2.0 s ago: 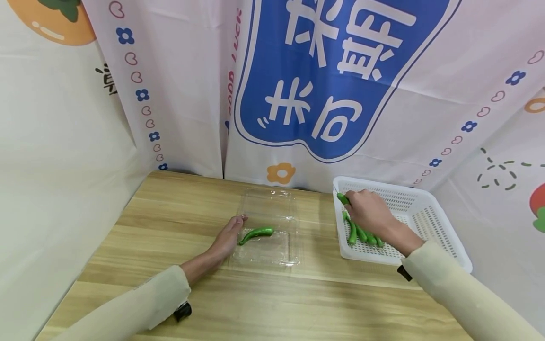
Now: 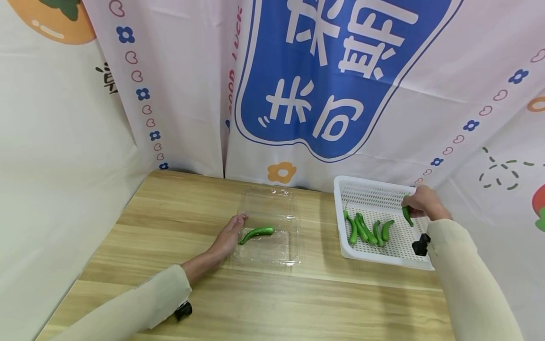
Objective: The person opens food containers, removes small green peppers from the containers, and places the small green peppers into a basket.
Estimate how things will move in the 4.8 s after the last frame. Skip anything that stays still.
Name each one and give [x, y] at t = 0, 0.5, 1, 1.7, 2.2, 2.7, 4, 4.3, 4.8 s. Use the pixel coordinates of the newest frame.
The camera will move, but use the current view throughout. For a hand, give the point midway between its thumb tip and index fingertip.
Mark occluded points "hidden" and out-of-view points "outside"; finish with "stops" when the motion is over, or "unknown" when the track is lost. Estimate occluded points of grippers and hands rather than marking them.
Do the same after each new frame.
small green pepper: [406, 213] [406, 224] [401, 228] [393, 233] stops
right hand: [398, 205] [397, 217] unknown

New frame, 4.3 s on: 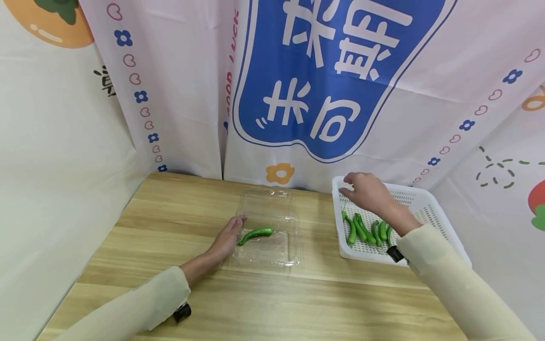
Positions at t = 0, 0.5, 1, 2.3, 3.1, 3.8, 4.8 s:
right hand: [335, 186] [314, 188] [296, 197] [257, 224] [251, 235] [251, 237] [253, 241]

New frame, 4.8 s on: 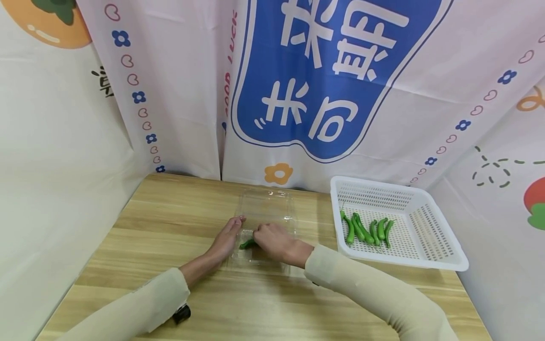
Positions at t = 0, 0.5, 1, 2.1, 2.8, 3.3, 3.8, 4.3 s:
long curved green pepper: [251, 242] [255, 236] [260, 232] [277, 218] [299, 201] [321, 189] [344, 181] [367, 177]
right hand: [252, 242] [260, 242] [265, 241] [280, 226] [298, 209] [319, 198] [340, 191] [363, 188]

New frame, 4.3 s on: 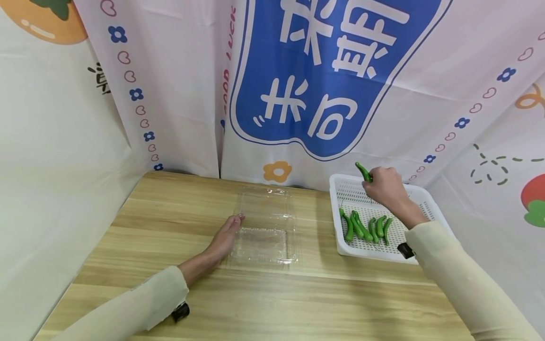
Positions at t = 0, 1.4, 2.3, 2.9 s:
long curved green pepper: [366, 175] [406, 203] [402, 224] [397, 227]
right hand: [362, 186] [398, 205] [392, 224] [389, 226]

